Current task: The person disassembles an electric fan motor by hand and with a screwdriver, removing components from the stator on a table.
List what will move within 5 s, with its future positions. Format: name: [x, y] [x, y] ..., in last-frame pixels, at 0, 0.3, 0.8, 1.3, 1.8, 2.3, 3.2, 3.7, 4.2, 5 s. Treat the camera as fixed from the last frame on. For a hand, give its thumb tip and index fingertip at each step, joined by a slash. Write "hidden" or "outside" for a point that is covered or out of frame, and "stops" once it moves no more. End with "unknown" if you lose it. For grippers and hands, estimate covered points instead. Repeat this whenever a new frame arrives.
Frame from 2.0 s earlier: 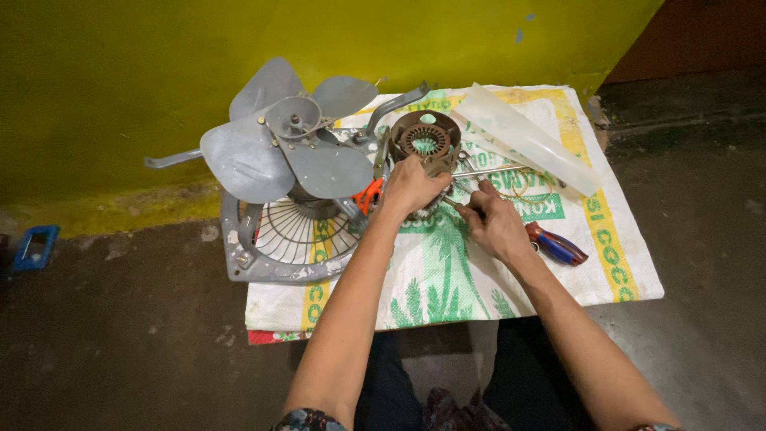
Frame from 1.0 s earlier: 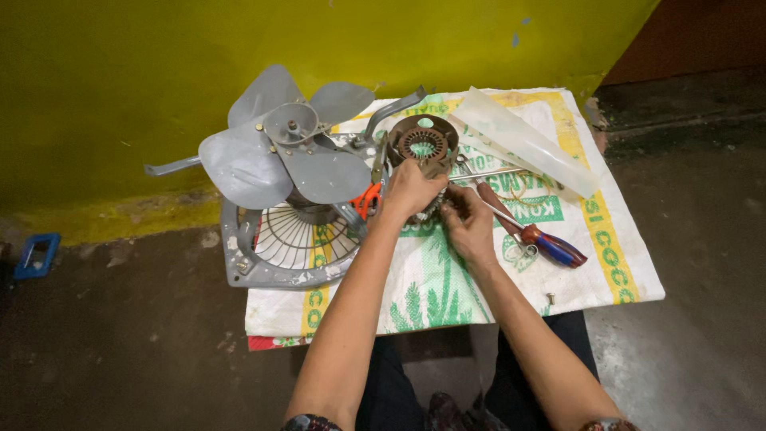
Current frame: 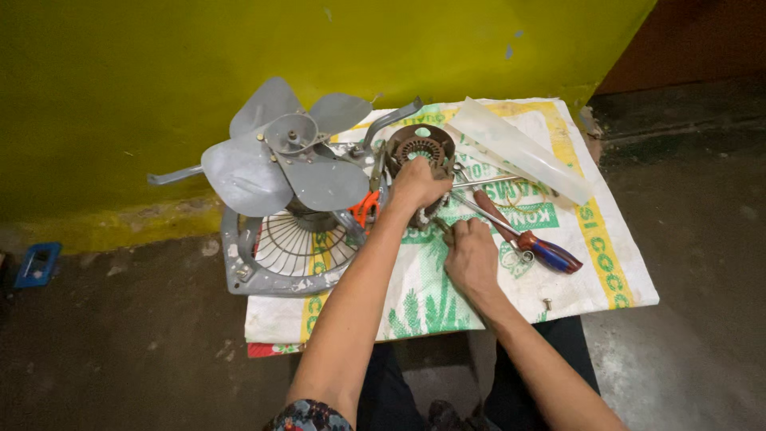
small olive-handled screwdriver: [443, 226] [462, 228] [460, 227] [446, 222] [453, 226] [450, 227] [464, 225] [461, 223] [455, 221] [464, 220]
left hand: [450, 184]/[425, 176] [444, 191]/[423, 180] [444, 190]/[423, 181] [444, 191]/[424, 182] [445, 192]/[422, 184] [447, 190]/[420, 184] [446, 190]/[425, 183] [446, 190]/[423, 183] [449, 191]/[428, 184] [463, 170]/[427, 182]
right hand: [452, 237]/[456, 234] [475, 240]/[478, 237] [473, 241]/[467, 228] [447, 230]/[449, 224] [451, 223]/[461, 237] [453, 225]/[458, 232] [472, 231]/[480, 234] [466, 232]/[472, 229] [457, 225]/[468, 230] [468, 228]/[473, 226]

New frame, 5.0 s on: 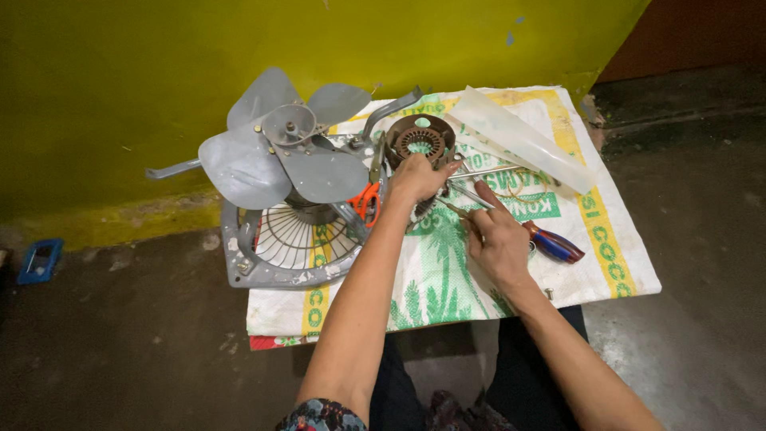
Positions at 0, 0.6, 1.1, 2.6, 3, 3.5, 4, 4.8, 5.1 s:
stator with four lugs and white slot insulation: [424, 204] [416, 202] [416, 201] [449, 200] [448, 193] [454, 187] [487, 120] [487, 141] [487, 141]
rusty brown round motor stator: [420, 142] [420, 142] [420, 142] [420, 142] [420, 142] [420, 142] [420, 142] [419, 140] [402, 138]
small olive-handled screwdriver: [463, 214] [456, 214] [473, 201] hidden hidden [460, 233] stops
left hand: [462, 164]/[425, 176] [452, 153]/[418, 175] [431, 165]/[413, 170] [459, 191]/[452, 190] [441, 179]/[421, 151] [411, 191]/[402, 166] [413, 206]/[405, 163] [416, 202]/[394, 153] [407, 198]/[371, 154]
right hand: [468, 222]/[473, 220] [467, 219]/[470, 219] [480, 208]/[485, 207] [454, 217]/[475, 180] [459, 200]/[471, 166] [469, 186]/[482, 178] [504, 120]/[526, 125] [406, 166]/[408, 147] [400, 153]/[400, 132]

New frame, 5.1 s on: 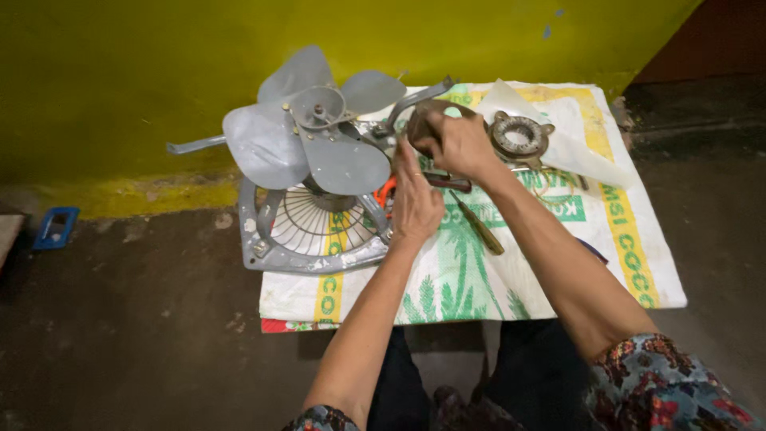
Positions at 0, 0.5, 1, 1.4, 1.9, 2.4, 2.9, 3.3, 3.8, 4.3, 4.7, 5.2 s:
rusty brown round motor stator: [436, 128] [461, 183] [453, 188] [453, 191] [455, 188] [457, 193] [460, 192] [459, 194] [456, 195] [460, 194] stops
small olive-handled screwdriver: [481, 227] [476, 226] [470, 224] [477, 220] [486, 227] [470, 233] [474, 229] [476, 232] [480, 226] [501, 252] stops
long flat metal file: [392, 274] [392, 274] [392, 274] [392, 274] [392, 274] hidden hidden hidden hidden hidden hidden [441, 252]
left hand: [430, 190]/[398, 142] [449, 157]/[450, 164] [467, 159]/[444, 155] [470, 183]/[439, 152] [478, 167]/[463, 151] [478, 151]/[469, 149] stops
right hand: [427, 143]/[429, 122] [467, 175]/[455, 168] [463, 215]/[464, 194] [474, 232]/[484, 227] [483, 238]/[488, 228] [455, 232]/[457, 224] [460, 230]/[463, 226] [461, 230]/[467, 232] [473, 227]/[479, 225] [458, 252]/[472, 246] [399, 276]/[415, 255] [443, 276]/[461, 259]

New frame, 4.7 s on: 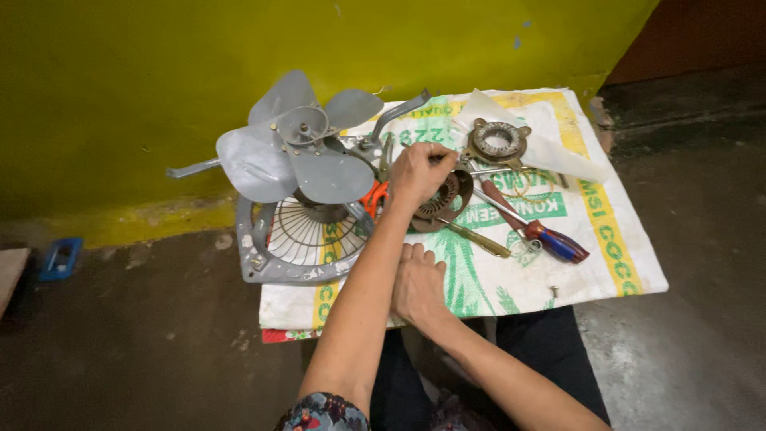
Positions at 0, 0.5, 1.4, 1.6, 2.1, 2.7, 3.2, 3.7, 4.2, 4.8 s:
rusty brown round motor stator: [440, 195] [443, 194] [429, 177] [427, 175] [428, 177] [424, 171] [433, 171] [423, 174] [423, 185] [428, 189]
long flat metal file: hidden [431, 253] [438, 245] [443, 257] [433, 247] [465, 231] [491, 222] [454, 121] [463, 188] [473, 221]
left hand: [457, 155]/[450, 155] [457, 154]/[450, 155] [443, 163]/[429, 136] [441, 162]/[424, 136] [444, 167]/[425, 140] [440, 160]/[419, 133] [449, 161]/[432, 131] [438, 157]/[422, 134] [443, 170]/[419, 143] [445, 180]/[437, 151]
right hand: [393, 279]/[406, 257] [436, 276]/[451, 258] [458, 282]/[468, 277] [473, 264]/[482, 265] [447, 280]/[464, 270] [495, 261]/[500, 251] [563, 235]/[561, 230] [436, 149]/[442, 147] [476, 208]/[478, 184] [487, 238]/[481, 215]

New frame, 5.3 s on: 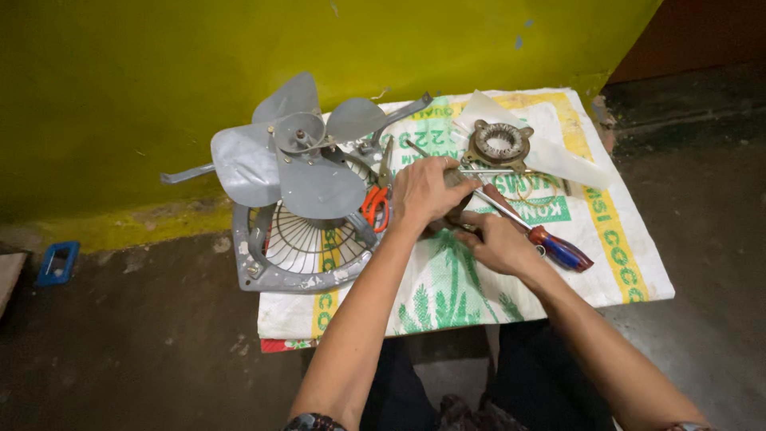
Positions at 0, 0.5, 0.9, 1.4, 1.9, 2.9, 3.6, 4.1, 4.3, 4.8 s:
long flat metal file: [466, 230] [455, 239] [446, 237] [448, 231] [453, 227] [510, 256] [470, 254] [480, 264] [471, 267] [480, 258]
right hand: [458, 235]/[452, 217] [458, 240]/[453, 228] [450, 240]/[445, 222] [448, 234]/[446, 217] [449, 232]/[443, 214] [456, 233]/[450, 214] [458, 227]/[466, 244] [459, 228]/[464, 232] [462, 229]/[466, 232] [448, 218]/[451, 237]

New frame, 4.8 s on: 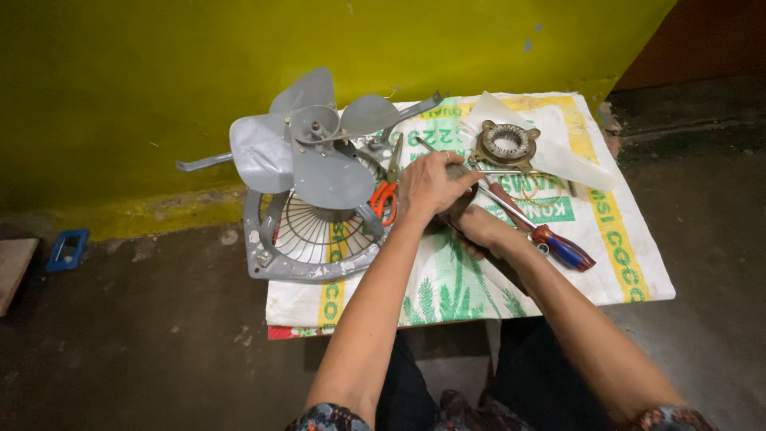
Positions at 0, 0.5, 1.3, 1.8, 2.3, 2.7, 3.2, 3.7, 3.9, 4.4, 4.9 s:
long flat metal file: [481, 251] [479, 271] [475, 254] [475, 275] [474, 260] [457, 222] [465, 243] [472, 263] [475, 272] [481, 274] [486, 276]
left hand: [480, 176]/[457, 163] [482, 178]/[461, 164] [478, 176]/[456, 161] [478, 184]/[456, 169] [476, 190]/[460, 161] [454, 198]/[428, 143] [485, 193]/[457, 166] [485, 182]/[461, 164] stops
right hand: [450, 212]/[452, 231] [455, 229]/[460, 246] [453, 226]/[457, 236] [449, 232]/[452, 249] [454, 224]/[458, 236] [458, 220]/[464, 231] [455, 226]/[465, 222] [443, 214]/[449, 212] [448, 227]/[452, 244] [449, 215]/[454, 220] [447, 220]/[452, 225]

